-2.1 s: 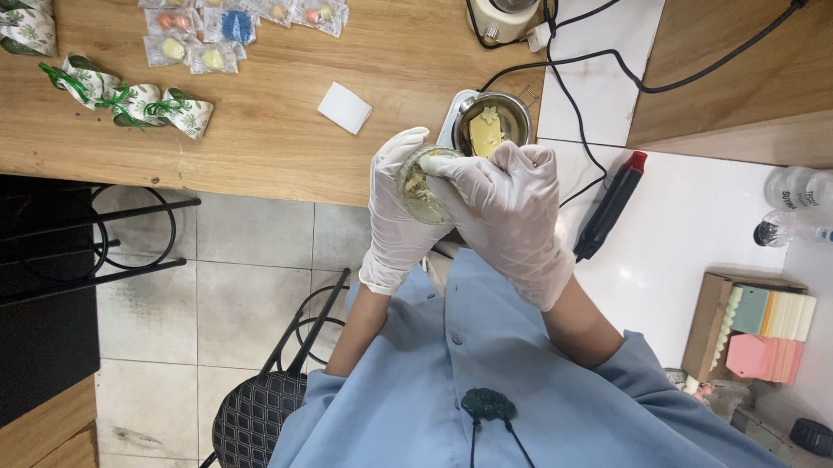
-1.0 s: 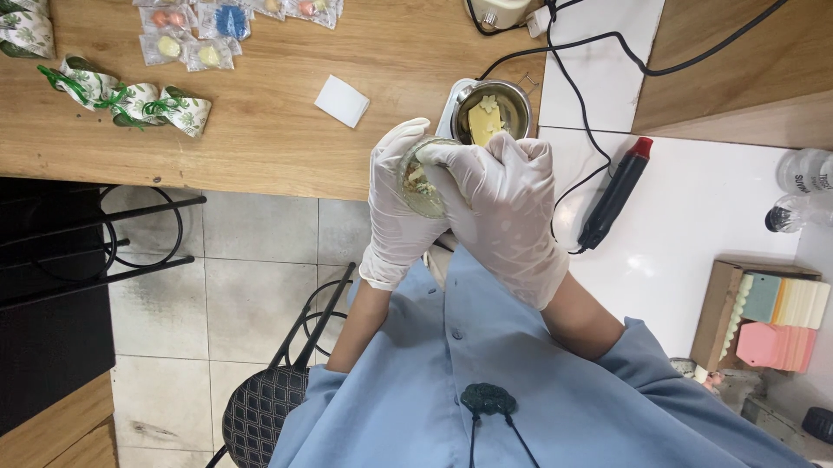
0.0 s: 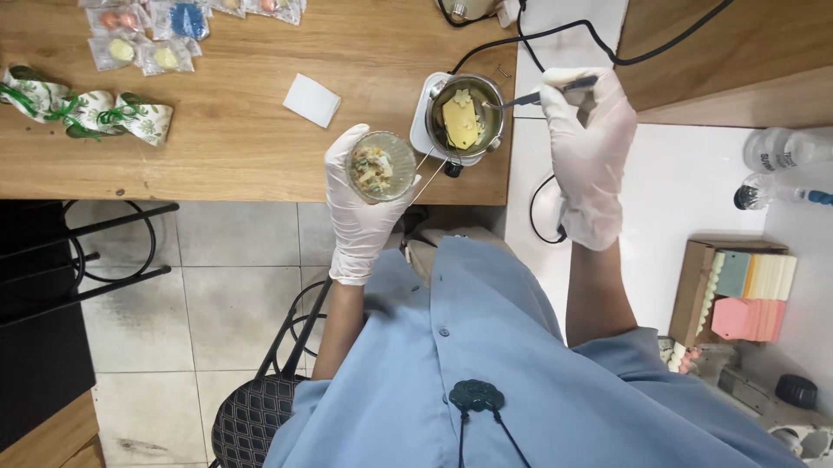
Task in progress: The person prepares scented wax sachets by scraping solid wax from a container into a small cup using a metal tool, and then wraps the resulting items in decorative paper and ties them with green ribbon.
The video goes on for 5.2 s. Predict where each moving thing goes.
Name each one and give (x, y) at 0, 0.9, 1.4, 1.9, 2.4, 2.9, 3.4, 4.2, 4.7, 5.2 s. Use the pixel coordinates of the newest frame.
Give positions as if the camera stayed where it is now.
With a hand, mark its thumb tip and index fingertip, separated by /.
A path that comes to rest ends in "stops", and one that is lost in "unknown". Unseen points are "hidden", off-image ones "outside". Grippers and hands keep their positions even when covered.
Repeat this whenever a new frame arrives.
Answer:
small ribbed glass cup: (381, 166) (398, 181) (402, 188) (403, 186) (403, 185) (405, 183) (407, 182) (411, 181) (388, 174) (390, 175)
metal tweezers: (536, 96) (499, 137) (429, 195) (424, 201) (438, 199) (435, 192) (432, 187) (433, 185) (523, 106) (529, 91)
left hand: (421, 179)/(362, 131) (435, 190)/(373, 141) (446, 200)/(378, 146) (443, 196)/(381, 145) (444, 194)/(383, 143) (444, 194)/(385, 145) (444, 196)/(389, 144) (447, 194)/(391, 143) (423, 185)/(367, 140) (427, 187)/(370, 139)
right hand: (545, 91)/(554, 80) (499, 133)/(506, 115) (407, 198)/(402, 177) (400, 198)/(398, 184) (413, 182)/(417, 168) (411, 190)/(413, 175) (411, 183)/(411, 171) (411, 182)/(413, 171) (529, 100)/(537, 86) (533, 86)/(536, 77)

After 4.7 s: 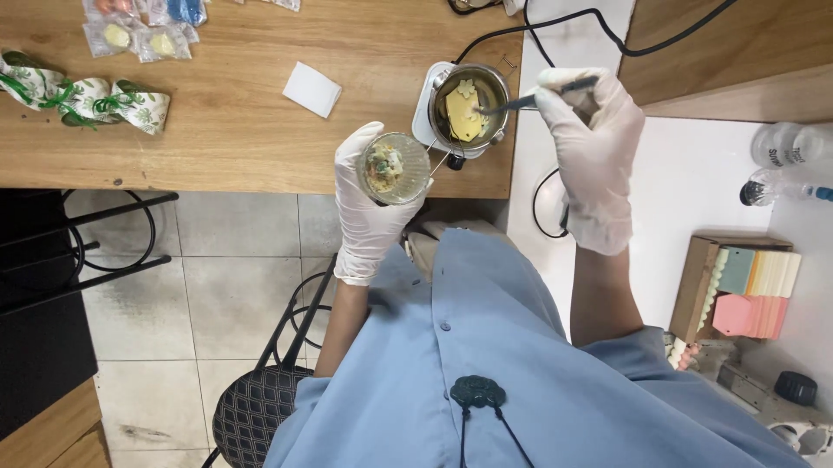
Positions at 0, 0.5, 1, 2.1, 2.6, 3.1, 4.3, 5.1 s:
metal tweezers: (534, 99) (540, 83) (543, 94) hidden hidden hidden (533, 100) (535, 101)
left hand: (429, 180)/(372, 133) (433, 182)/(375, 132) (437, 184)/(381, 132) (444, 193)/(366, 147) (440, 189)/(371, 148) (446, 187)/(374, 141) (428, 179)/(370, 133) (428, 189)/(370, 144)
right hand: (540, 92)/(549, 78) (543, 78)/(548, 68) (529, 102)/(532, 84) (411, 199)/(401, 181) (399, 193)/(393, 175) (402, 183)/(401, 173) (525, 107)/(526, 94) (534, 108)/(537, 88)

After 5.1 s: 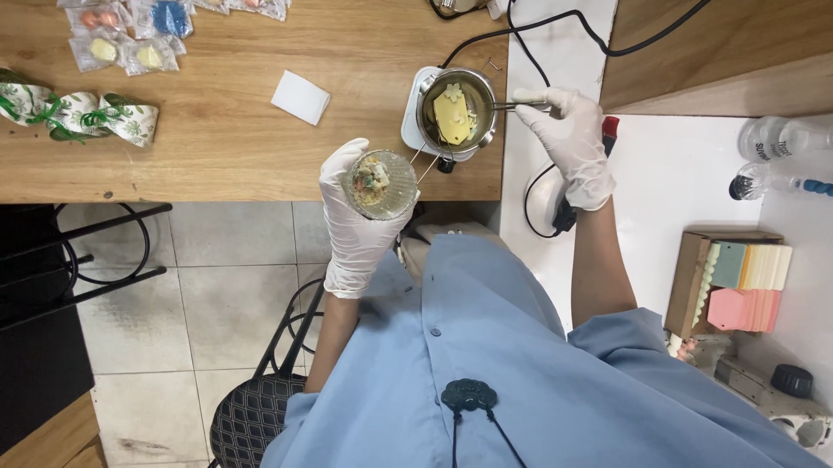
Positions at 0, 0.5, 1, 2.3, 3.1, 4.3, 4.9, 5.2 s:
small ribbed glass cup: (381, 185) (386, 195) (396, 195) (382, 186) (384, 189) (381, 199) (366, 191) (370, 191)
metal tweezers: (521, 105) (443, 189) (422, 203) (517, 96) (516, 94) hidden hidden hidden
left hand: (417, 194)/(357, 151) (423, 198)/(357, 165) (429, 200)/(370, 165) (415, 194)/(356, 155) (419, 197)/(356, 158) (422, 209)/(348, 168) (409, 200)/(329, 160) (408, 199)/(337, 158)
right hand: (519, 112)/(522, 93) (453, 194)/(448, 178) (411, 196)/(402, 182) (530, 88)/(533, 75) (521, 106)/(521, 85) (398, 209)/(376, 185) (374, 224)/(347, 201) (385, 211)/(360, 184)

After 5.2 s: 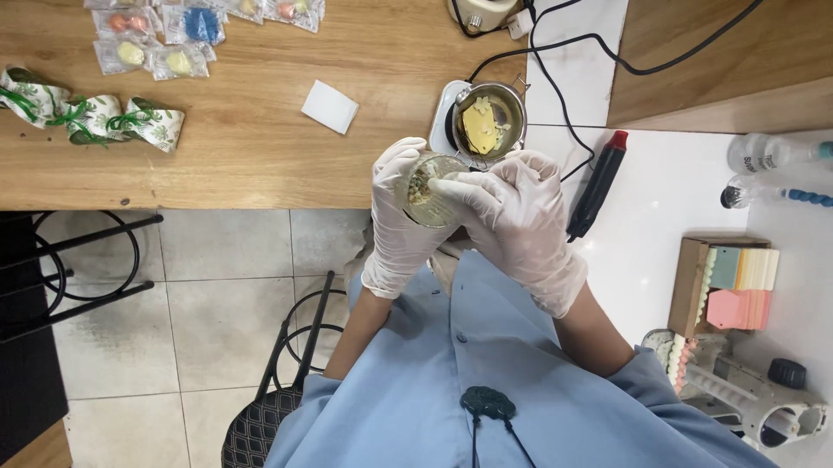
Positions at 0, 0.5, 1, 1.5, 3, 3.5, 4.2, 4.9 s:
small ribbed glass cup: (432, 190) (474, 193) (483, 190) (435, 204) (411, 189) stops
metal tweezers: hidden (491, 190) (534, 186) (471, 196) (465, 184) (457, 184) (458, 207) hidden
pale wax scrap: hidden hidden (479, 189) (437, 199) (429, 181) (412, 187) (419, 195) (418, 191)
left hand: (468, 198)/(409, 156) (491, 204)/(448, 157) (498, 206)/(453, 155) (456, 219)/(412, 175) (414, 199)/(385, 162) (410, 192)/(406, 177) (417, 203)/(416, 193) (409, 193)/(409, 183)
right hand: (452, 209)/(437, 181) (490, 195)/(490, 181) (558, 179)/(551, 167) (493, 190)/(482, 184) (478, 181)/(476, 172) (470, 183)/(470, 173) (431, 215)/(433, 184) (427, 188)/(430, 191)

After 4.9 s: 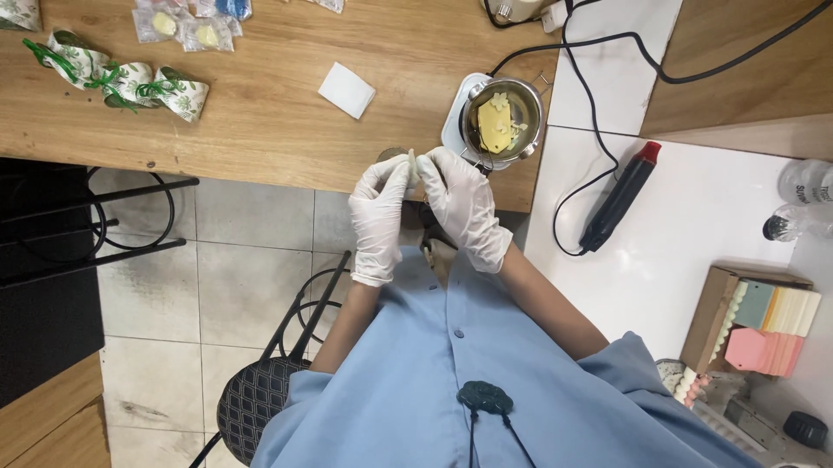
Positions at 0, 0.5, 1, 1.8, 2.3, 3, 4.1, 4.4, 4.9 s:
metal tweezers: hidden hidden (452, 202) (434, 203) hidden hidden (542, 136) (494, 155) (395, 170)
pale wax scrap: (413, 166) (412, 157) (414, 155) (416, 151) (407, 149) hidden hidden hidden hidden
left hand: (404, 168)/(406, 158) (407, 164)/(410, 164) (399, 158)/(405, 158) (404, 158)/(418, 166) (407, 159)/(413, 164) (402, 166)/(400, 157) (387, 173)/(374, 153) (412, 195)/(377, 140) (406, 193)/(385, 137)
right hand: (419, 163)/(424, 168) (415, 154)/(423, 162) (447, 138)/(442, 163) (427, 143)/(414, 155) (414, 146)/(400, 150) (505, 113)/(488, 116) (581, 89)/(549, 85) (534, 110)/(514, 98) (433, 175)/(425, 159)

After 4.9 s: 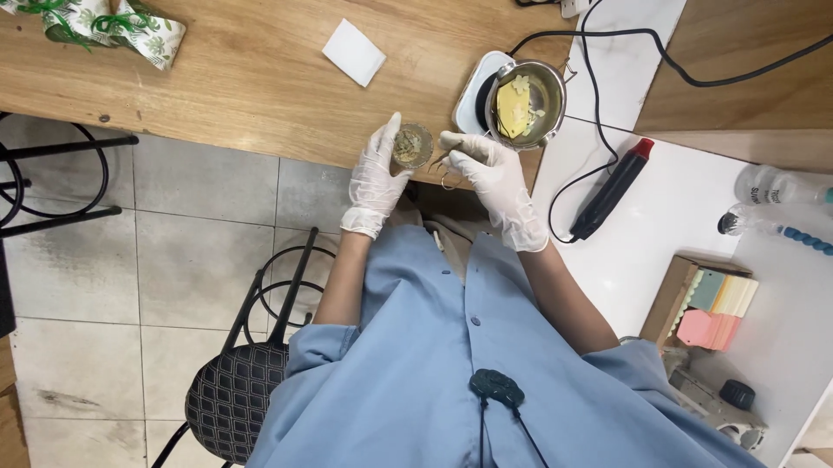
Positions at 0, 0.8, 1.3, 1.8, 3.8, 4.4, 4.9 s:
small ribbed glass cup: (410, 144) (389, 138) (400, 113) (404, 6) (414, 9) stops
metal tweezers: (444, 156) (399, 136) (408, 126) (399, 21) outside stops
left hand: (411, 174)/(396, 113) (405, 163)/(381, 109) (413, 144)/(393, 91) (417, 46)/outside outside (423, 215)/(400, 187) (446, 199)/(438, 213)
right hand: (452, 159)/(444, 141) (418, 146)/(417, 133) (424, 151)/(425, 135) (450, 173)/(455, 161) (538, 115)/(529, 118) (525, 153)/(522, 132) (537, 149)/(536, 122)

